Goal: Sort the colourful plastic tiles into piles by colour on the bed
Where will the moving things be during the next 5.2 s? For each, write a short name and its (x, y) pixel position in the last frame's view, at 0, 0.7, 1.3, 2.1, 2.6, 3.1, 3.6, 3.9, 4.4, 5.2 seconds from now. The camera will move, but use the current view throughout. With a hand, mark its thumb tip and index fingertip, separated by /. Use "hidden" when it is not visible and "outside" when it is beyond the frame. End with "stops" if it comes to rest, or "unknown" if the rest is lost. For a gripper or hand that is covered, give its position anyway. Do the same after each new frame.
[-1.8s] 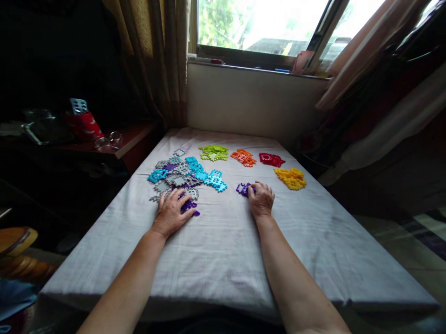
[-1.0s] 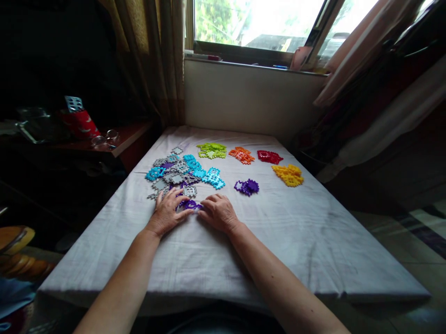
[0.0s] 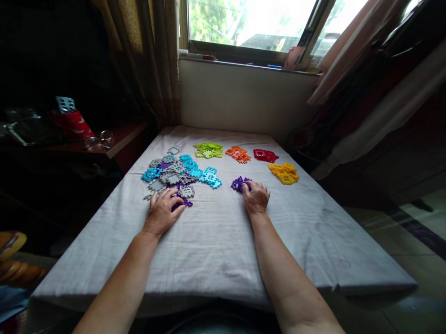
purple openwork tile: (185, 202) (197, 203) (244, 185) hidden hidden hidden hidden hidden hidden hidden
purple window tile: hidden (163, 202) (167, 204) (190, 204) (245, 183) hidden hidden hidden hidden hidden
solid purple square tile: hidden hidden hidden hidden (169, 199) (171, 203) (183, 203) (192, 207) (210, 194) (258, 193)
purple frame tile: hidden hidden (173, 188) (173, 188) (173, 188) (173, 188) (173, 188) (173, 188) (173, 188) (184, 196)
left hand: (183, 205)/(183, 205) (195, 206)/(196, 204) (167, 203)/(161, 196) (188, 209)/(190, 197) (170, 201)/(168, 191) (172, 206)/(166, 196) (185, 211)/(181, 196) (192, 215)/(192, 199) (191, 213)/(191, 194) (183, 206)/(188, 199)
right hand: (244, 184)/(244, 183) (200, 207)/(200, 204) (251, 186)/(251, 185) (202, 206)/(200, 196) (246, 184)/(248, 179) (260, 188)/(265, 183) (219, 195)/(215, 190) (200, 204)/(197, 198) (215, 192)/(213, 188) (223, 190)/(221, 185)

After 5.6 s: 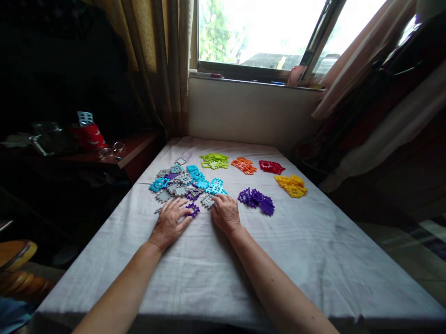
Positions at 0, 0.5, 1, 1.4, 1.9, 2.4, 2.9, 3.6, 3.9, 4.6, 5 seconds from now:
purple frame tile: (192, 211) (208, 198) (256, 196) hidden hidden hidden hidden hidden hidden hidden hidden
purple frame tile: (192, 195) (192, 195) (192, 195) (191, 194) (202, 202) (261, 194) hidden hidden hidden hidden hidden
purple openwork tile: hidden hidden hidden hidden hidden hidden (199, 187) (198, 185) (194, 186) (255, 192) (254, 193)
left hand: (190, 217)/(191, 214) (188, 214)/(188, 202) (181, 208)/(181, 199) (172, 204)/(174, 198) (173, 205)/(176, 198) (176, 208)/(179, 201) (176, 208)/(180, 203) (179, 208)/(183, 204) (178, 208)/(182, 204) (178, 208)/(180, 204) (177, 189)/(171, 180)
right hand: (210, 208)/(207, 202) (212, 204)/(210, 201) (255, 196)/(254, 194) (193, 203)/(191, 197) (210, 199)/(208, 200) (269, 191)/(264, 192) (233, 188)/(228, 187) (200, 187)/(203, 183) (194, 192)/(197, 185) (257, 191)/(258, 187) (254, 193)/(253, 186)

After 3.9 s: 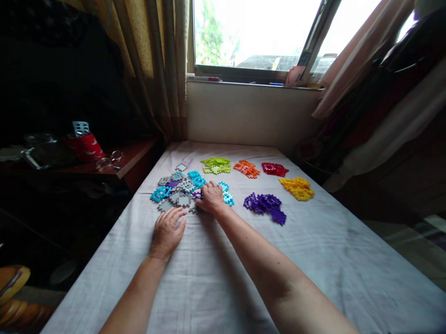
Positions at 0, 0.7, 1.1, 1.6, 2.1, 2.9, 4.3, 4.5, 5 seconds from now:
purple openwork tile: (198, 194) (262, 198) (261, 199) hidden hidden hidden hidden hidden hidden
purple window tile: hidden hidden hidden hidden hidden (200, 212) (266, 201) (264, 201) hidden
solid purple square tile: hidden hidden hidden hidden hidden hidden (175, 190) (173, 193) (167, 205)
blue frame tile: hidden (168, 194) (168, 194) (168, 194) (168, 194) (168, 194) (174, 192) (170, 193) (164, 206)
left hand: (183, 219)/(186, 213) (182, 219)/(185, 214) (180, 197)/(173, 188) (214, 210)/(207, 199) (191, 204)/(190, 204) (193, 210)/(198, 204) (175, 199)/(176, 197) (169, 197)/(170, 195) (162, 199)/(160, 205)
right hand: (198, 200)/(201, 192) (264, 197)/(264, 192) (261, 199)/(259, 191) (256, 202)/(253, 195) (252, 203)/(248, 197) (247, 206)/(241, 202) (270, 201)/(265, 199) (273, 201)/(271, 197) (276, 201)/(271, 198)

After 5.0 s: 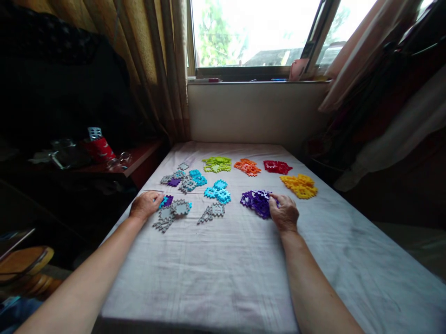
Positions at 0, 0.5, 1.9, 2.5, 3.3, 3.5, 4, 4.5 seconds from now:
solid purple square tile: (167, 200) (167, 197) (268, 204) (271, 204) (271, 204) (271, 204) hidden hidden
solid purple square tile: (174, 183) (174, 183) (176, 183) (176, 181) (175, 185) (194, 179) (254, 195) (248, 190)
pile of purple tiles: (257, 203) (257, 203) (257, 203) (257, 203) (257, 203) (257, 203) (263, 199) (260, 192)
left hand: (162, 195)/(161, 201) (172, 203)/(170, 195) (178, 186)/(178, 183) (177, 185)/(172, 186) (178, 188)/(172, 184) (195, 184)/(191, 179) (255, 205)/(253, 195) (203, 196)/(203, 188)
right hand: (272, 198)/(268, 195) (269, 198)/(265, 196) (275, 196)/(272, 196) (280, 195)/(278, 194) (284, 194)/(280, 193) (283, 194)/(278, 192) (258, 198)/(268, 187) (243, 199)/(252, 185)

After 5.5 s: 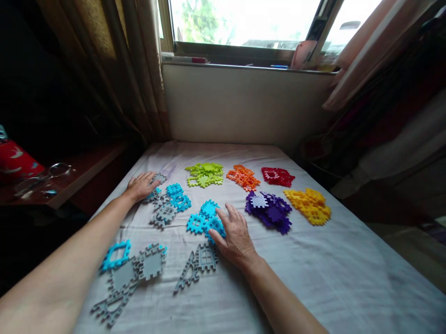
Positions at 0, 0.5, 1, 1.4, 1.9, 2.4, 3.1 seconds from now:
blue frame tile: (116, 255) (116, 255) (125, 271) (132, 286) stops
solid grey square tile: (152, 263) (152, 263) (152, 273) (163, 286) stops
bunch of blue and grey tiles: (168, 201) (174, 214) (168, 221) (168, 216) stops
small blue tile: hidden hidden hidden (214, 238) (213, 237) (224, 216) (223, 215)
left hand: (159, 182)/(156, 175) (163, 218)/(166, 206) (140, 235)/(145, 220) (97, 233)/(114, 222) (98, 221)/(108, 217) (101, 224)/(111, 220) (106, 225)/(114, 220)
right hand: (210, 230)/(215, 210) (209, 235)/(210, 217) (210, 234)/(209, 220) (217, 244)/(216, 227) (213, 244)/(209, 230) (225, 220)/(225, 210) (225, 244)/(219, 232)

